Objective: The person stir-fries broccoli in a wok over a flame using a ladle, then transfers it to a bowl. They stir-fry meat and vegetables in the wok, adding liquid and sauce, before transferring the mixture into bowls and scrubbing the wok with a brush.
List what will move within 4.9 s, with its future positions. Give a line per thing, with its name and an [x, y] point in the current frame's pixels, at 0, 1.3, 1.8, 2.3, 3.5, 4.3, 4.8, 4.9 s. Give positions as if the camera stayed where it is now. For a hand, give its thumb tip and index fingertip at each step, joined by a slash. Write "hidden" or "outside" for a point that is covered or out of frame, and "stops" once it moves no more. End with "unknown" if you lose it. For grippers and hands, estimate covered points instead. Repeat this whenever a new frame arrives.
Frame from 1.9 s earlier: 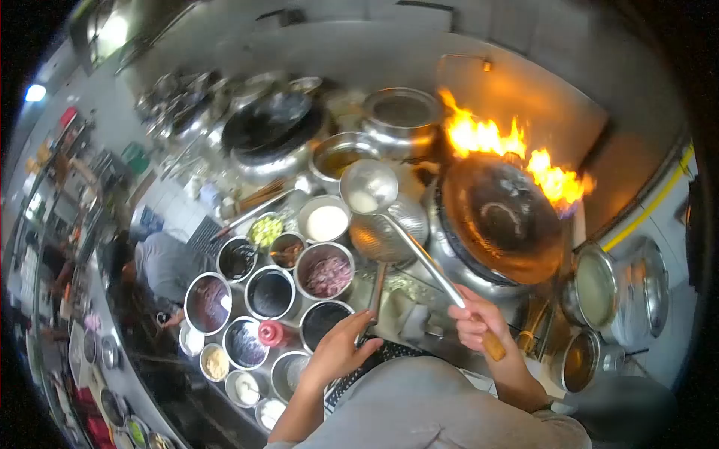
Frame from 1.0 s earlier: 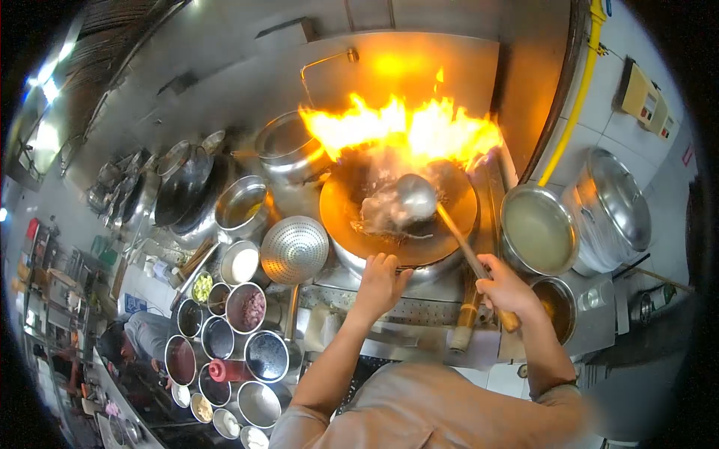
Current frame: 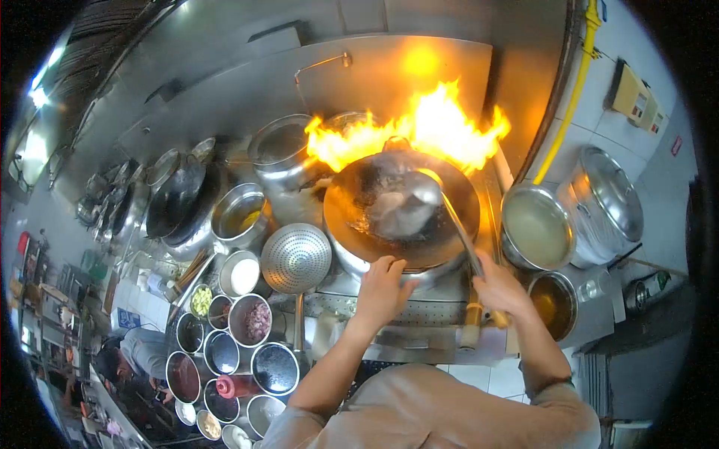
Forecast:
long steel ladle with wooden handle: [456, 224] [407, 267] hidden hidden [477, 214] [257, 233] [315, 219] [374, 204]
small steel bowl for broccoli: hidden outside outside hidden [378, 181] outside hidden hidden
left hand: [412, 279]/[401, 263] outside outside unknown
right hand: [477, 277]/[479, 252] [428, 290]/[429, 268] [445, 268]/[442, 255] unknown

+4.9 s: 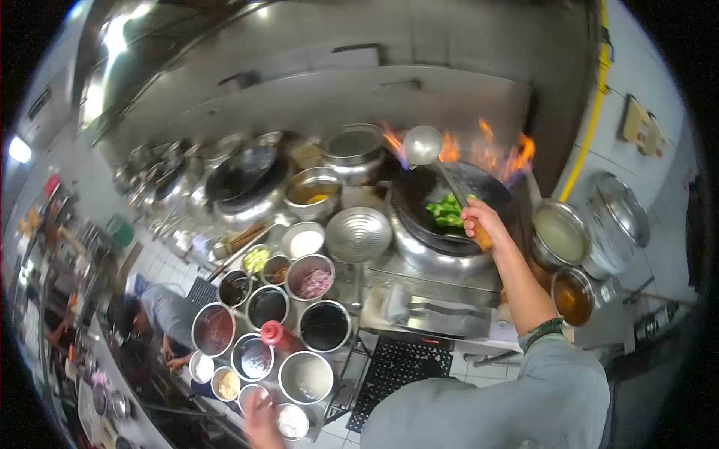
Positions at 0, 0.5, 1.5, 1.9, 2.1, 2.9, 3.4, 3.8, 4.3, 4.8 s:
long steel ladle with wooden handle: [446, 180] [506, 225] [516, 231] [515, 224] [509, 226] [519, 215] [522, 212] [486, 221] [299, 394] outside
large black wok: [453, 204] [453, 204] [459, 211] [462, 214] [464, 205] [462, 213] [468, 203] [436, 230] [246, 404] outside
grey cloth: [397, 303] [397, 295] [464, 252] [460, 258] [464, 251] [457, 255] [453, 263] [431, 308] outside outside
left hand: [270, 407]/[259, 392] [407, 301]/[388, 296] [463, 235]/[466, 239] [459, 245]/[466, 248] [464, 244]/[469, 244] [457, 244]/[459, 244] [458, 255]/[456, 255] [427, 289]/[432, 287] outside outside
right hand: [466, 215]/[464, 205] [521, 254]/[516, 237] [558, 261]/[548, 242] [561, 260]/[552, 241] [548, 254]/[538, 237] [547, 268]/[543, 249] [540, 238]/[536, 237] [528, 242]/[512, 237] [399, 382]/[363, 377] outside

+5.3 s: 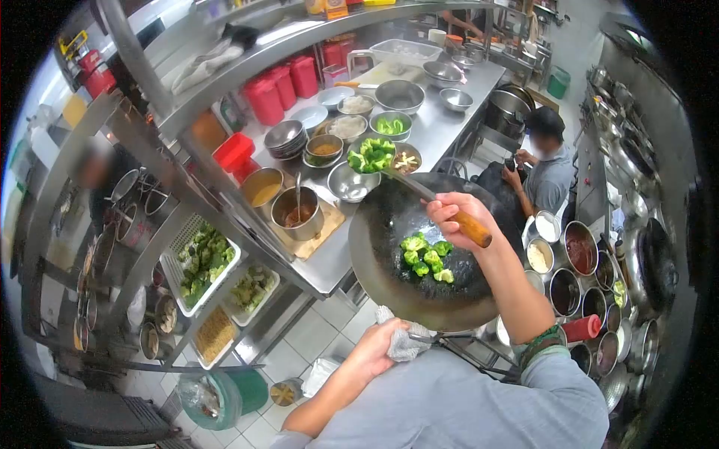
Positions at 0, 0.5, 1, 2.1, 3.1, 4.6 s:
long steel ladle with wooden handle: [413, 186] [406, 106] [411, 81] [500, 219] [463, 222] [414, 91]
large black wok: [434, 251] [434, 233] [425, 211] [455, 195] [459, 207] [442, 210]
grey cloth: [406, 339] [385, 297] [356, 251] [416, 230] [408, 236] [391, 244]
left hand: [406, 324]/[413, 322] [390, 287]/[398, 289] [368, 245]/[375, 252] [416, 219]/[421, 226] [412, 226]/[417, 231] [398, 237]/[403, 243]
right hand: [440, 196]/[440, 202] [422, 111]/[421, 112] [410, 102]/[416, 96] [518, 270]/[512, 255] [485, 272]/[477, 258] [419, 115]/[422, 109]

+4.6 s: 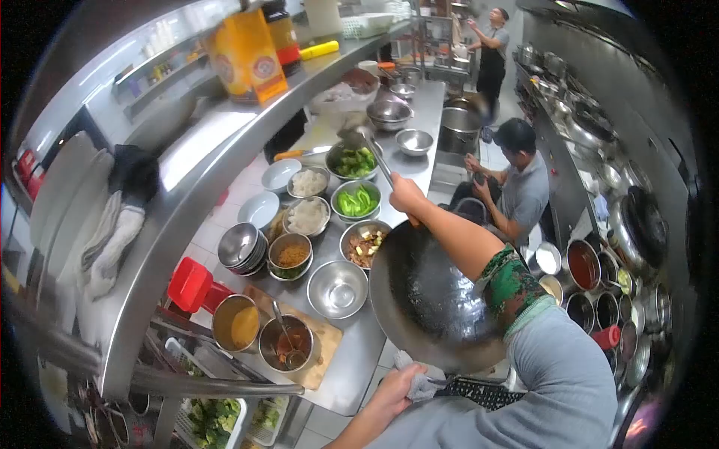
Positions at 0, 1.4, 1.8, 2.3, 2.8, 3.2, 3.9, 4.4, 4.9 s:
long steel ladle with wooden handle: [381, 162] hidden hidden [672, 344] hidden hidden [645, 386] [599, 365] [608, 366]
steel bowl for meat and vegetables: [366, 244] [366, 244] [366, 244] [366, 244] [366, 244] [366, 244] [366, 244] [375, 240] [517, 259]
grey cloth: [421, 382] [625, 432] [614, 419] [600, 403] stops

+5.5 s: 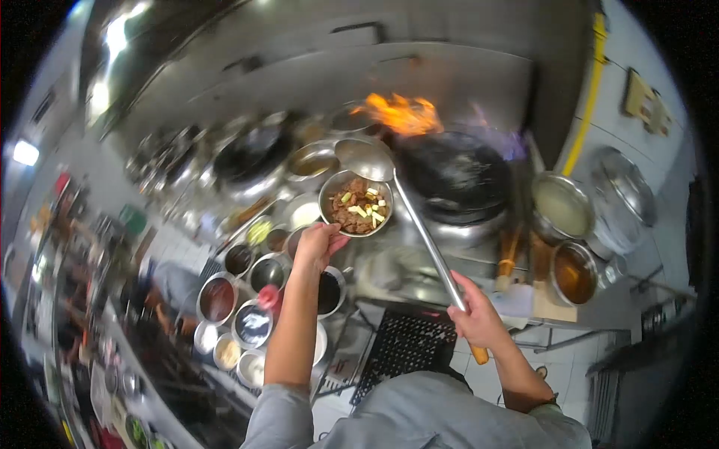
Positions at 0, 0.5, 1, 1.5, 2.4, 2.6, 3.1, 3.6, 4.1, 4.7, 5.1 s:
long steel ladle with wooden handle: [416, 222] [589, 220] [582, 205] [512, 160] [576, 203] [568, 195] [492, 180] [472, 195] [467, 202] [526, 174] [516, 154]
steel bowl for meat and vegetables: [356, 203] [463, 143] [456, 133] [461, 150] [456, 128] [454, 120] [365, 147] [187, 448] hidden hidden hidden
left hand: [335, 223]/[336, 226] [441, 154]/[437, 149] [439, 147]/[439, 149] [442, 159]/[442, 163] [437, 138]/[435, 136] [432, 130]/[430, 129] [357, 178]/[358, 180] outside [220, 379]/[212, 370] [476, 209]/[467, 209] [478, 206]/[470, 206]
right hand: [452, 311]/[455, 271] [588, 264]/[592, 248] [594, 237]/[589, 230] [533, 197]/[526, 190] [580, 251]/[583, 234] [585, 251]/[586, 225] [522, 215]/[513, 196] [499, 223]/[492, 205] [493, 235]/[485, 220] [546, 216]/[541, 197] [541, 195]/[534, 182]

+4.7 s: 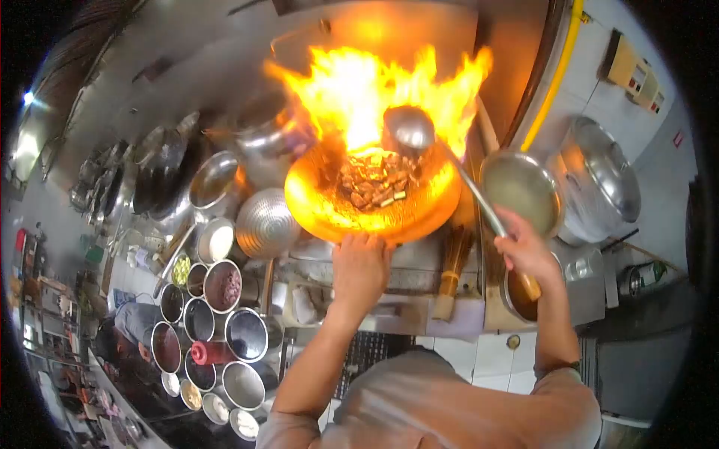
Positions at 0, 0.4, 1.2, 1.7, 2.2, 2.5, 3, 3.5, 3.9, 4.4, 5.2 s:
long steel ladle with wooden handle: [467, 182] [451, 157] [208, 337] [201, 336] [231, 253] [355, 195] [412, 190] [419, 199] [431, 205] [426, 199] [307, 279]
large black wok: [373, 189] [373, 180] [373, 174] stops
red squeeze bottle: [209, 352] [209, 352] [209, 352] [209, 352] [204, 352] [186, 348] [224, 271] [317, 187] [295, 196] [301, 207] [176, 356]
left hand: [391, 247]/[380, 246] [396, 235]/[386, 236] [262, 394]/[246, 384] [243, 397]/[229, 389] [214, 343]/[193, 345] [188, 341]/[167, 343] [241, 265]/[225, 224] [335, 194]/[317, 177] [336, 182]/[320, 182] [324, 189]/[315, 174] [176, 343]/[155, 347]
right hand: [495, 244]/[490, 211] [487, 223]/[479, 195] [245, 359]/[238, 338] [237, 361]/[232, 338] [296, 323]/[286, 285] [389, 264]/[389, 225] [438, 236]/[436, 207] [457, 266]/[450, 239] [462, 268]/[454, 242] [456, 251]/[448, 229] [389, 336]/[372, 306]

